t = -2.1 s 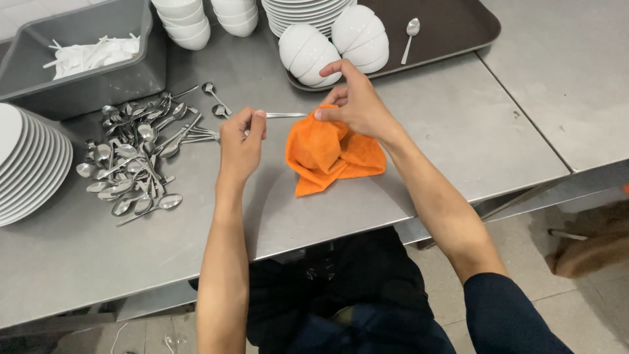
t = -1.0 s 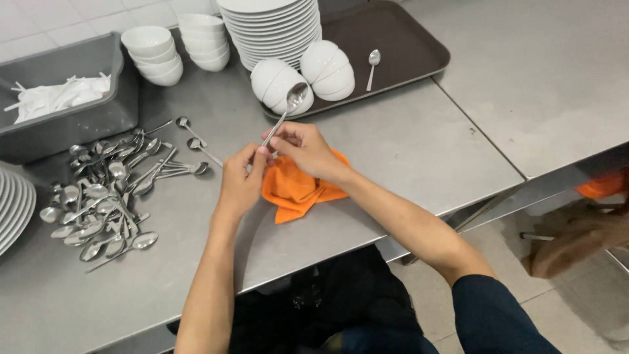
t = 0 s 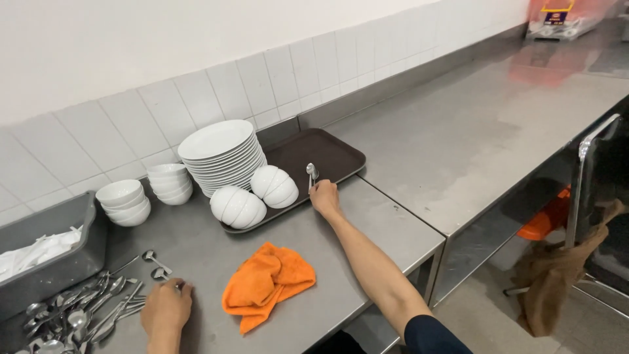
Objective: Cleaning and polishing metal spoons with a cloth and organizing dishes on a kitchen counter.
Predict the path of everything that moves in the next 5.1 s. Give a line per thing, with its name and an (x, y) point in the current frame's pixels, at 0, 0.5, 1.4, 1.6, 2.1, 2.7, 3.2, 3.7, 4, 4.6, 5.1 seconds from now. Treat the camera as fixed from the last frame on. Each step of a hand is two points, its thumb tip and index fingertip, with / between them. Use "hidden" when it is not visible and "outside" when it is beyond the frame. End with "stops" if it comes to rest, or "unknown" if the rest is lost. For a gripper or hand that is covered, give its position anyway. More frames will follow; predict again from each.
orange cloth: (267, 283) (267, 283) (272, 283) (271, 280) (247, 275) (255, 281) (250, 270) (253, 282) stops
metal spoon: (165, 277) (167, 278) (177, 249) (177, 245) (194, 260) (191, 246) (185, 246) (196, 261) (196, 261) (200, 255) (188, 266)
left hand: (186, 284)/(182, 283) (170, 294)/(162, 284) (178, 274)/(179, 271) (191, 268)/(194, 267) (227, 271)/(229, 264) (202, 267)/(210, 262) (201, 266)/(204, 263) (218, 272)/(223, 267) (214, 274)/(219, 270) (212, 273)/(218, 271) (208, 270)/(216, 266)
right hand: (317, 189)/(314, 196) (313, 183)/(318, 192) (265, 252)/(269, 249) (260, 243)/(261, 245) (222, 230)/(217, 231) (226, 265)/(229, 244) (239, 218)/(237, 222) (232, 248)/(226, 246) (235, 260)/(229, 248) (232, 251)/(227, 230) (232, 261)/(230, 244)

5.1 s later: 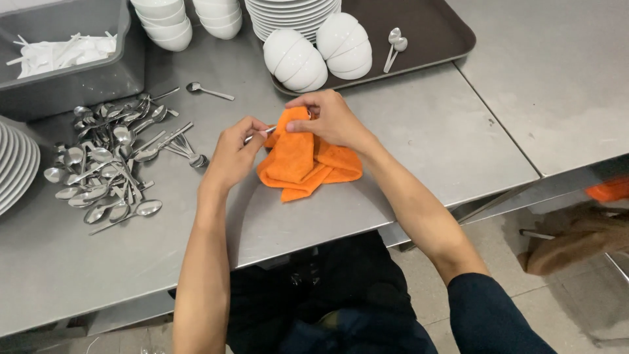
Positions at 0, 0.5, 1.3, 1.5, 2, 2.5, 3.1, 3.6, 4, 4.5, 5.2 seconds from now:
orange cloth: (305, 157) (307, 157) (311, 147) (311, 145) (314, 144) (308, 146) (300, 155) (300, 157) (301, 156) (311, 153) (312, 157)
metal spoon: (268, 131) (268, 132) (272, 114) (274, 100) (285, 119) (291, 104) (301, 98) (306, 103) (304, 102) (274, 114) (271, 115)
left hand: (262, 132)/(271, 130) (262, 135)/(268, 135) (251, 126)/(258, 130) (263, 129)/(267, 141) (271, 133)/(274, 148) (255, 119)/(263, 133) (260, 116)/(271, 131) (261, 119)/(272, 134) (262, 119)/(269, 136) (241, 114)/(251, 130) (235, 110)/(247, 125)
right hand: (289, 129)/(289, 109) (296, 114)/(303, 123) (302, 93)/(308, 100) (308, 83)/(307, 86) (305, 82)/(304, 90) (296, 99)/(299, 101) (269, 117)/(270, 115) (276, 119)/(282, 121) (282, 116)/(290, 124) (297, 107)/(293, 99) (294, 121)/(287, 114)

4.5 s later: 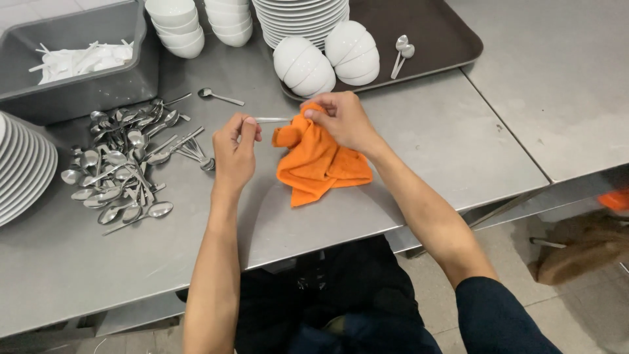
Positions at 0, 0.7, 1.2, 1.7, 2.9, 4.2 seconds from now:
metal spoon: (282, 119) (280, 120) (286, 119) (285, 114) (299, 102) (278, 116)
left hand: (250, 119)/(259, 135) (244, 115)/(256, 130) (249, 116)/(260, 129) (252, 116)/(262, 126) (260, 116)/(274, 128) (245, 115)/(258, 127)
right hand: (304, 112)/(301, 104) (302, 126)/(295, 119) (310, 124)/(305, 116) (306, 118)/(301, 106) (296, 114)/(299, 106) (310, 110)/(317, 124)

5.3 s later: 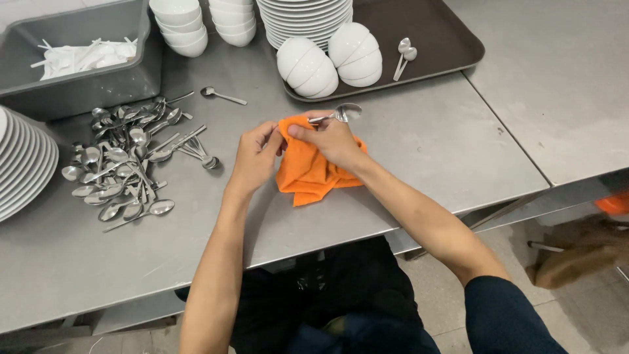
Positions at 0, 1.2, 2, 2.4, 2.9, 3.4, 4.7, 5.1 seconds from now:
orange cloth: (313, 165) (322, 151) (324, 160) (323, 164) (318, 153) (316, 157) (329, 160) (329, 160)
metal spoon: (406, 63) (406, 63) (406, 63) (406, 63) (406, 63) (406, 63) (416, 54) (405, 51)
metal spoon: (322, 118) (294, 112) (284, 117) (281, 122) (277, 110) (244, 91) (433, 46) (417, 53)
left hand: (280, 129)/(291, 140) (268, 121)/(273, 135) (251, 114)/(262, 126) (252, 114)/(262, 122) (249, 113)/(258, 119) (210, 112)/(223, 110) (405, 81)/(405, 76) (400, 75)/(399, 67)
right hand: (285, 138)/(289, 128) (315, 99)/(318, 99) (315, 109)/(329, 126) (301, 132)/(293, 117) (310, 101)/(316, 111) (319, 108)/(321, 85) (426, 51)/(431, 51) (412, 58)/(418, 57)

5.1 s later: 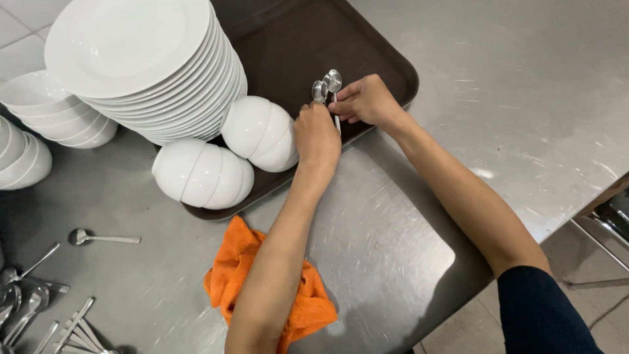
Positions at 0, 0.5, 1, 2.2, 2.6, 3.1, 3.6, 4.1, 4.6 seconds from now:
orange cloth: (267, 287) (267, 287) (267, 287) (267, 287) (267, 287) (267, 287) (267, 287) (267, 287) (234, 296)
metal spoon: (320, 99) (319, 96) (317, 100) outside outside outside outside (303, 226) (303, 226)
metal spoon: (318, 96) (317, 96) (317, 100) outside outside outside outside (303, 226) (303, 226)
metal spoon: (335, 96) (315, 100) (311, 102) outside outside outside outside (303, 223) (303, 223)
left hand: (322, 127)/(319, 116) (324, 128)/(314, 103) (335, 132)/(310, 96) (362, 132)/(322, 102) (359, 136)/(322, 105) (361, 140)/(325, 106) (364, 140)/(324, 105) (305, 251)/(287, 218) (72, 313)/(37, 322)
right hand: (331, 108)/(337, 98) (325, 110)/(329, 101) (321, 107)/(324, 104) (339, 14)/(332, 14) (339, 13)/(336, 12) (341, 14)/(336, 16) (335, 22)/(337, 12) (290, 177)/(287, 175) (199, 286)/(227, 276)

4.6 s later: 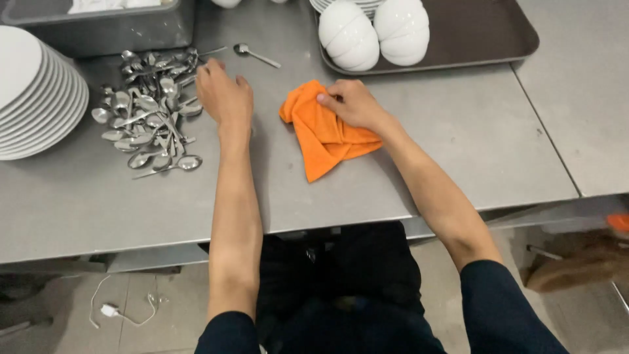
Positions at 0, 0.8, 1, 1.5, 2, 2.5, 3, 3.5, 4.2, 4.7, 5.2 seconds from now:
orange cloth: (324, 130) (328, 115) (331, 105) (332, 126) (331, 128) (337, 128) (345, 114) (345, 106) (355, 96) (352, 104) (358, 98)
metal spoon: hidden (272, 96) (271, 75) (307, 62) (303, 59) (334, 87) (352, 70) (329, 85) (337, 79) (334, 79) (338, 72)
left hand: (235, 80)/(222, 68) (259, 110)/(264, 100) (273, 80)/(272, 76) (317, 76)/(314, 70) (320, 69)/(314, 66) (334, 93)/(335, 84) (329, 83)/(327, 98) (320, 85)/(319, 97) (323, 83)/(324, 91) (324, 79)/(323, 88) (320, 76)/(318, 90)
right hand: (319, 96)/(332, 107) (348, 72)/(352, 90) (367, 59)/(353, 62) (321, 90)/(326, 98) (328, 79)/(335, 95) (336, 63)/(331, 92) (350, 62)/(363, 86) (340, 70)/(353, 92) (359, 51)/(364, 66) (344, 60)/(351, 68) (365, 55)/(366, 68)

